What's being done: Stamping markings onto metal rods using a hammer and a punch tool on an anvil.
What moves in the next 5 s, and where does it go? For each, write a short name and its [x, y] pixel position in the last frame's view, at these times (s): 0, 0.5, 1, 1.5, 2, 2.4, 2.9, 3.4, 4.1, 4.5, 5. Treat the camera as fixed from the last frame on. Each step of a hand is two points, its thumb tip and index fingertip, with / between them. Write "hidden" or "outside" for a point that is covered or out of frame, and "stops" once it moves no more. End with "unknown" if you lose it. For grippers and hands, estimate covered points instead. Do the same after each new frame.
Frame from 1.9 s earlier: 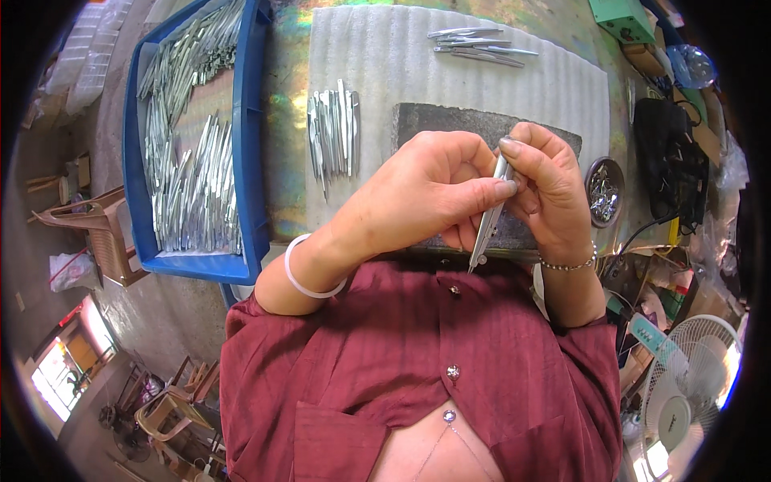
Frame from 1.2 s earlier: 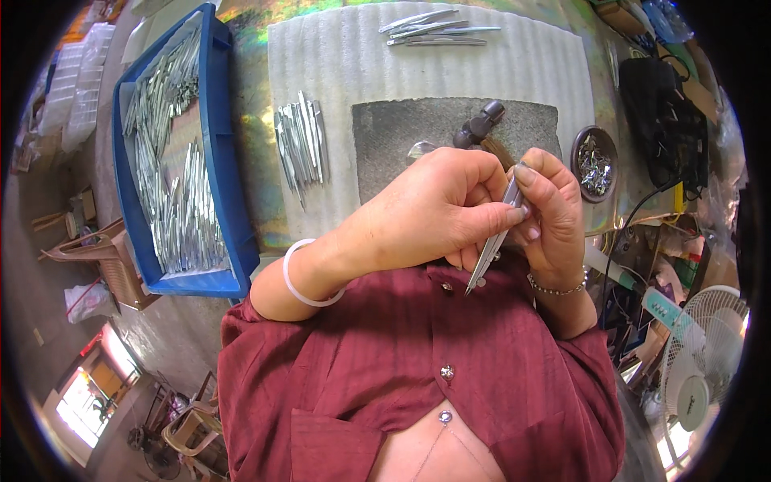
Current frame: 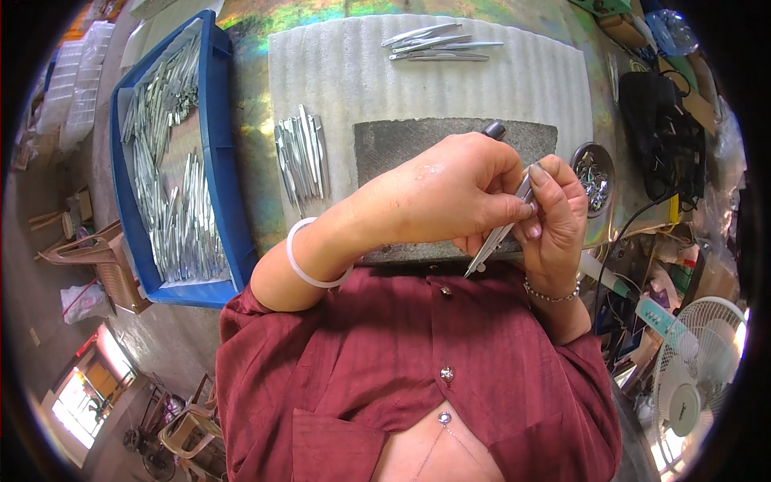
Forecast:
slim metal compass leg with thumbscrew: [506, 227] [502, 225] [522, 174] [538, 90] [551, 83] stops
tapered silver metal rod: [498, 225] [495, 222] [485, 174] [392, 152] [448, 232] [433, 245] [427, 235] [428, 221] [429, 216] [440, 213] [439, 211]
left hand: [527, 213]/[504, 211] [525, 209]/[501, 208] [505, 180]/[491, 181] [361, 137]/[370, 124] [439, 254]/[437, 243] [432, 258]/[431, 252] [426, 245]/[432, 239] [426, 229]/[432, 224] [427, 228]/[433, 218] [436, 226]/[435, 225] [445, 235]/[434, 222]
right hand: [538, 168]/[539, 184] [534, 164]/[538, 182] [562, 117]/[556, 134] [536, 96]/[530, 65] [458, 225]/[450, 218] [434, 217]/[433, 217] [476, 189]/[474, 156] unknown

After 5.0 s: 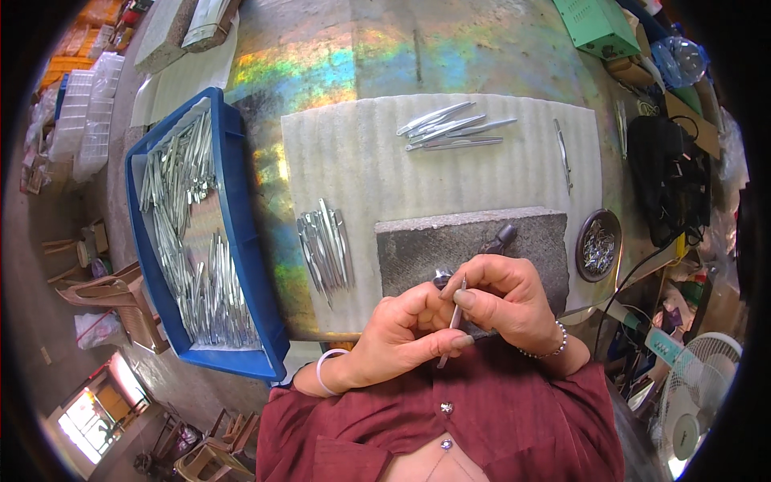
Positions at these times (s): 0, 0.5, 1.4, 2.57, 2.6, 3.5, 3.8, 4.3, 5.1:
ball-peen hammer with wooden handle: [502, 243] [502, 243] [502, 243] [507, 268] [506, 268] [624, 253] [611, 229] [613, 225] [571, 275]
tapered silver metal rod: [454, 321] [454, 329] [381, 315] hidden hidden hidden hidden hidden hidden
tapered silver metal rod: hidden hidden hidden hidden hidden [377, 217] [368, 300] [388, 295] [423, 289]
left hand: [459, 337]/[450, 324] [462, 345]/[441, 334] [351, 319]/[364, 300] [419, 122]/[407, 109] [422, 117]/[408, 106] [355, 239]/[350, 226] [366, 309]/[363, 294] [399, 298]/[399, 287] [445, 305]/[450, 291]
right hand: [461, 295]/[450, 291] [461, 300]/[450, 300] [431, 326]/[429, 311] [524, 297]/[532, 263] [523, 297]/[530, 264] [611, 256]/[615, 249] [601, 236]/[608, 229] [605, 230]/[605, 230] [541, 310]/[537, 294]

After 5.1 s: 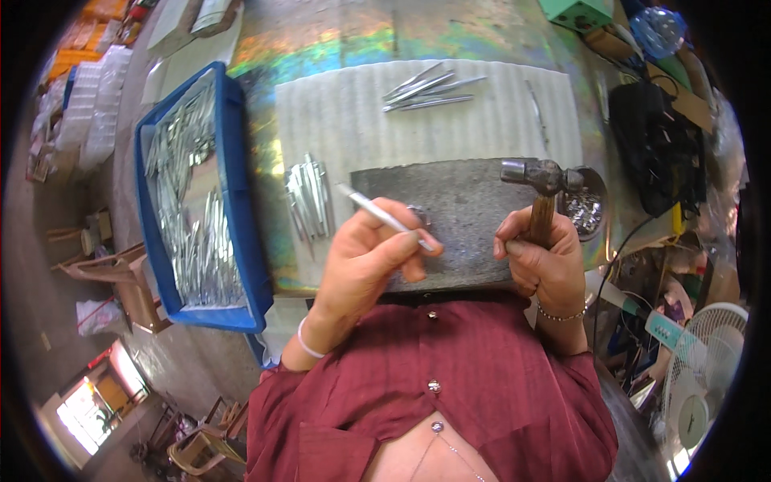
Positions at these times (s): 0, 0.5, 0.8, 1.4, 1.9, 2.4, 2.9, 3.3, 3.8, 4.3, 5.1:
ball-peen hammer with wooden handle: [542, 213] [488, 214] [488, 211] [479, 216] [433, 220] [465, 222] [464, 220] [465, 219] stops
tapered silver metal rod: [385, 217] [387, 215] [384, 216] [350, 217] [353, 221] [363, 234] [359, 220] [367, 230] [359, 221] [367, 232] [360, 226]
left hand: [407, 233]/[413, 221] [409, 234]/[421, 225] [410, 238]/[419, 229] [373, 231]/[379, 222] [392, 234]/[391, 225] [397, 234]/[400, 228] stops
right hand: [511, 245]/[506, 228] [455, 262]/[455, 243] [455, 258]/[456, 239] [452, 240]/[456, 208] [426, 241]/[431, 204] [450, 245]/[454, 221] [451, 244]/[455, 220] [452, 244]/[456, 219] [453, 242]/[457, 218] stops

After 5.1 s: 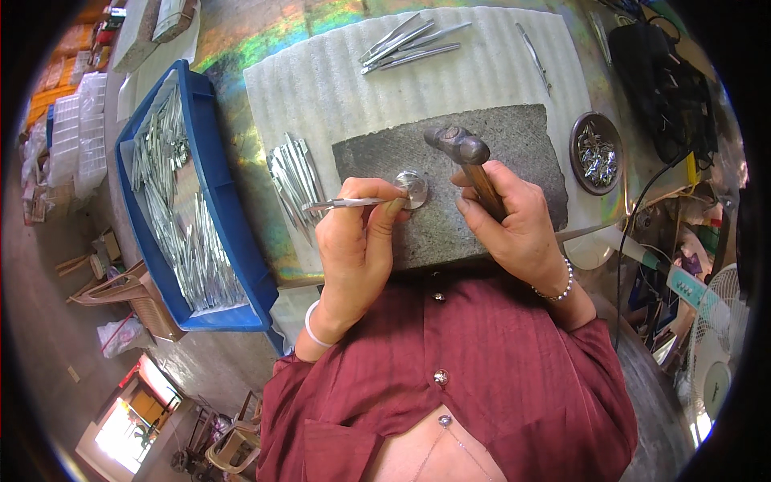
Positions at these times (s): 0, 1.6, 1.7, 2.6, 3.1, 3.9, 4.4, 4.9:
ball-peen hammer with wooden handle: [477, 177] [429, 296] [428, 297] [515, 273] [489, 273] [473, 275] [489, 175] [482, 180]
tapered silver metal rod: [353, 202] [420, 232] [420, 232] [432, 218] [431, 215] [430, 211] [295, 189] [338, 169]
left hand: [395, 200]/[395, 193] [426, 224]/[419, 204] [427, 225]/[420, 206] [415, 217]/[418, 205] [415, 215]/[415, 206] [414, 215]/[414, 209] [310, 195]/[343, 192] [363, 176]/[374, 151]
right hand: [465, 204]/[465, 179] [425, 275]/[409, 266] [426, 275]/[411, 268] [532, 303]/[512, 253] [520, 300]/[495, 255] [535, 352]/[543, 310] [517, 204]/[504, 160] [672, 379]/[691, 355]

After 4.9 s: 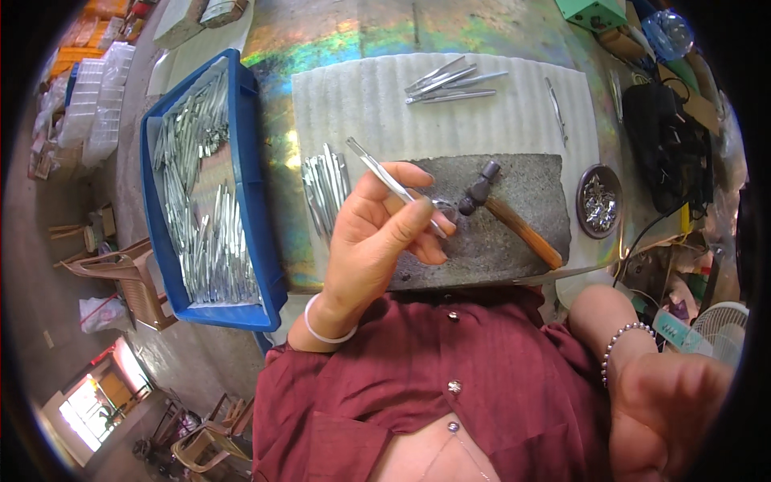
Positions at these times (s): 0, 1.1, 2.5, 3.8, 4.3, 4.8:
slim metal compass leg with thumbscrew: [557, 111] [561, 193] [469, 270] [498, 303] [485, 283] [581, 121]
tapered silver metal rod: [396, 187] [441, 203] [470, 268] [494, 299] [480, 280] [316, 185]
left hand: [420, 197]/[428, 177] [435, 228]/[445, 199] [484, 252]/[478, 250] [513, 263]/[503, 284] [502, 259]/[491, 261] [328, 196]/[319, 184]
right hand: [656, 385]/[672, 363] [561, 184]/[558, 177] [492, 205]/[504, 221] [524, 236]/[527, 254] [512, 214]/[515, 232] [574, 79]/[580, 91]

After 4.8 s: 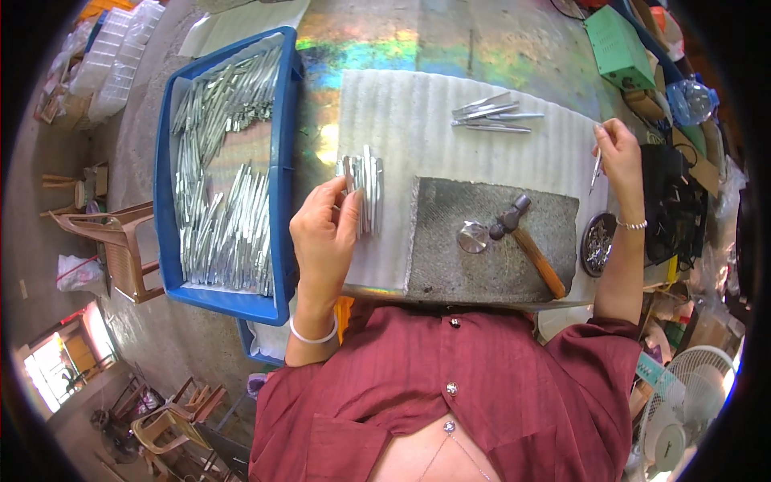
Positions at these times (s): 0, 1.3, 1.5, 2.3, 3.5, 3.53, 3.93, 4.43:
ball-peen hammer with wooden handle: [528, 245] [558, 248] [613, 241] [613, 229] [583, 251] [576, 255] [546, 261] [534, 260]
tapered silver metal rod: hidden [474, 105] [468, 83] [428, 240] [465, 230] [468, 231] [463, 239] [444, 244]
left hand: [361, 196]/[353, 182] [467, 107]/[457, 102] [459, 90]/[449, 85] [434, 245]/[438, 236] [476, 243]/[485, 244] [483, 246]/[490, 244] [478, 259]/[484, 254] [478, 271]/[479, 264]
right hand: [596, 128]/[599, 139] [555, 261]/[563, 246] [598, 249]/[604, 243] [604, 236]/[605, 240] [557, 270]/[556, 261] [543, 277]/[544, 267] [503, 291]/[512, 275] [500, 283]/[502, 269]

